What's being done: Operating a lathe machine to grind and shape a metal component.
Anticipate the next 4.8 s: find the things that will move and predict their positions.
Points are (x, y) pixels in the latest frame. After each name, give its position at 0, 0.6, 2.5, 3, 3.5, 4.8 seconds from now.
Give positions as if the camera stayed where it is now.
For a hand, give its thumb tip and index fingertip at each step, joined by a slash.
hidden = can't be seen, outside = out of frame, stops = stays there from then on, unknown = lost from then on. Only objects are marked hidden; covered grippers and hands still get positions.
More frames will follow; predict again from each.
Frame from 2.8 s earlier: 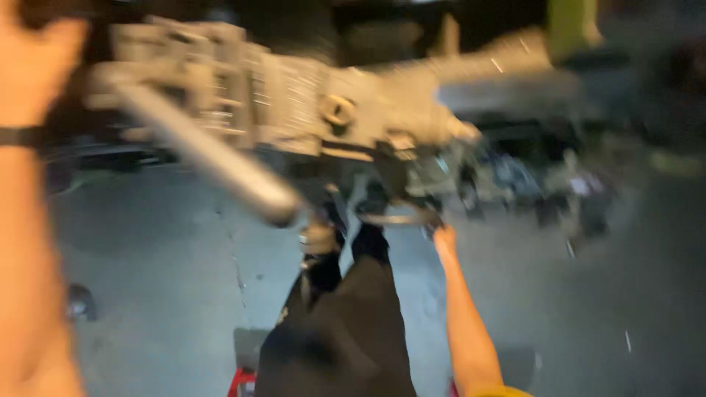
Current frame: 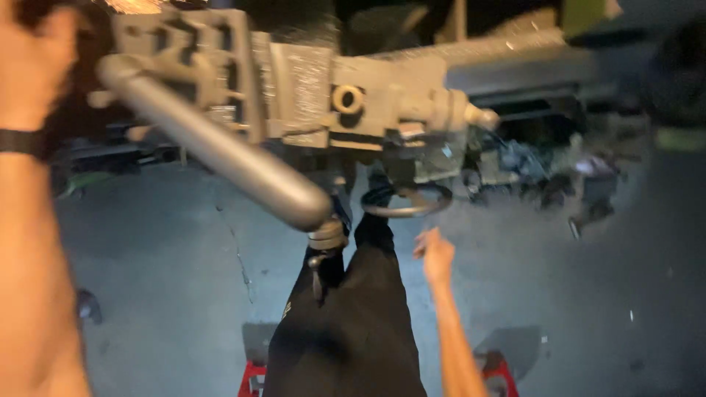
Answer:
small metal socket piece: hidden (69, 10) outside outside outside (264, 145)
left hand: (56, 34)/(26, 7) (81, 16)/(57, 6) (53, 12)/outside (67, 3)/outside outside (244, 233)/(239, 230)
right hand: (433, 232)/(417, 243) (376, 220)/(377, 221) (388, 208)/(393, 202) (391, 208)/(392, 213) unknown

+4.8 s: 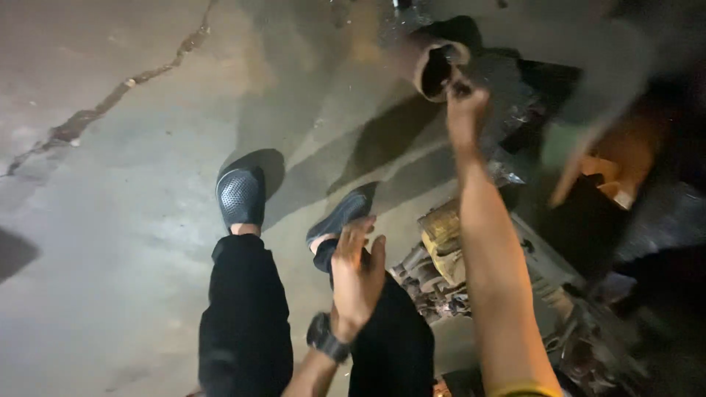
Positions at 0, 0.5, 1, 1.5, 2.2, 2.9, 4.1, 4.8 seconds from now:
small metal socket piece: (455, 82) (448, 133) outside hidden hidden hidden hidden hidden
spoked carriage handwheel: outside outside outside outside outside outside (505, 354) (481, 343)
left hand: (383, 239)/(376, 220) (409, 269)/(407, 259) outside unknown
right hand: (450, 88)/(455, 89) (460, 151)/(450, 151) outside unknown

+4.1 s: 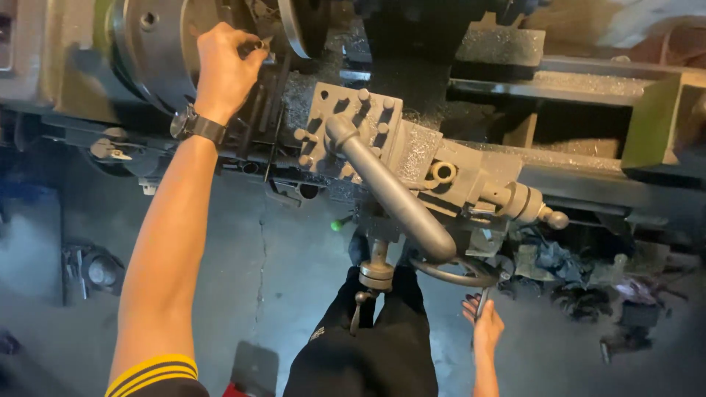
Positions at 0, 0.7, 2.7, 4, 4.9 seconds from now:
small metal socket piece: (258, 47) (258, 56) hidden (269, 60) hidden
spoked carriage handwheel: (452, 268) (467, 276) (444, 264) (451, 269) (438, 261)
left hand: (263, 51)/(258, 40) (269, 66)/(255, 55) (253, 68)/(253, 64) (274, 72)/(267, 56) (272, 82)/(272, 65)
right hand: (491, 302)/(479, 299) (473, 290)/(469, 297) (474, 304)/(457, 311) (427, 294)/(423, 295) (401, 279)/(400, 285)

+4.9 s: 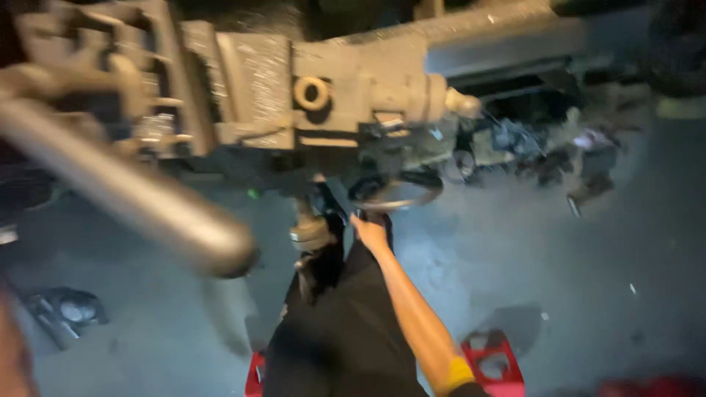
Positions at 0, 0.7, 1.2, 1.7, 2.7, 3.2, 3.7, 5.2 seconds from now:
small metal socket piece: hidden outside (22, 278) outside outside hidden hidden hidden
tool post with long steel lever: (99, 165) (99, 165) (99, 165) (99, 165) (99, 165) (99, 165) (99, 165) (121, 158)
left hand: (66, 67)/(47, 42) outside (42, 288)/(49, 289) outside outside outside (80, 284)/(84, 274) (340, 185)/(304, 230)
right hand: (363, 224)/(365, 228) (347, 256)/(340, 250) (112, 296)/(93, 287) outside outside outside (211, 266)/(214, 256) (554, 143)/(556, 136)

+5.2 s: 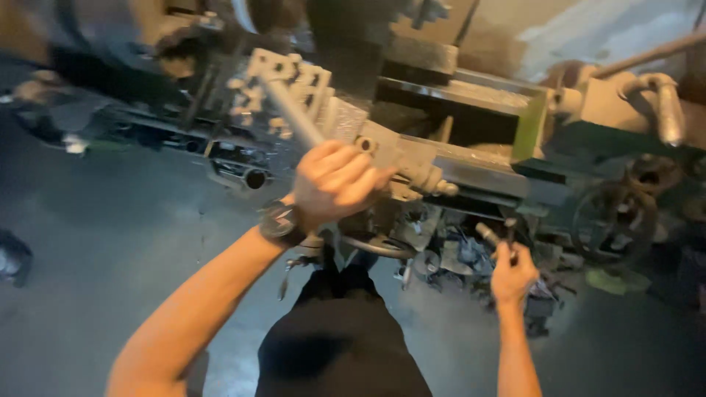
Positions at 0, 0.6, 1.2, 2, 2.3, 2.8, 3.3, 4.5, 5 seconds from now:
cross-slide crank with dial: (303, 254) (303, 254) (303, 254) (303, 254) (303, 254) (314, 264) (305, 271) (307, 259) (307, 259)
tool post with long steel lever: (296, 116) (286, 109) (285, 119) (288, 119) (350, 97) stops
small T-handle socket wrench: (500, 237) (416, 100) (414, 90) hidden hidden hidden hidden hidden hidden
left hand: (388, 167)/(360, 182) (384, 163)/(367, 164) (384, 164)/(368, 166) (389, 181)/(364, 182) (280, 219)/(263, 196) (303, 278)/(314, 270) (297, 283)/(303, 279) (311, 282)/(315, 282) (302, 277)/(307, 279)
right hand: (499, 241)/(501, 239) (428, 95)/(418, 96) (419, 95)/(418, 92) (394, 228)/(396, 217) (382, 205)/(385, 198) (353, 289)/(354, 283) (356, 300)/(356, 294) (347, 281)/(347, 277) (342, 288)/(341, 283)

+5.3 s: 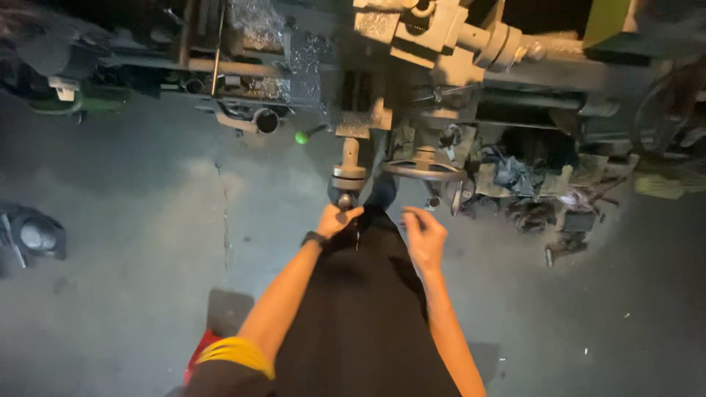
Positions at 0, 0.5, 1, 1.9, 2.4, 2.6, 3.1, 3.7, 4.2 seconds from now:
spoked carriage handwheel: (424, 170) (411, 173) (409, 177) (421, 164) (421, 164) (421, 164) (421, 164) (421, 164) hidden
long T-handle chuck key: (218, 50) (218, 50) (218, 50) (210, 54) (156, 82) (51, 72) outside outside outside
left hand: (354, 208)/(349, 208) (390, 213)/(390, 193) (424, 200)/(427, 185) (218, 69)/(213, 81) (179, 109)/(175, 115) (70, 65)/(68, 77) outside outside outside
right hand: (411, 212)/(407, 209) (431, 200)/(451, 191) (434, 198)/(431, 196) (190, 103)/(191, 99) (137, 62)/(135, 52) (117, 25)/(113, 14) (180, 16)/outside outside outside

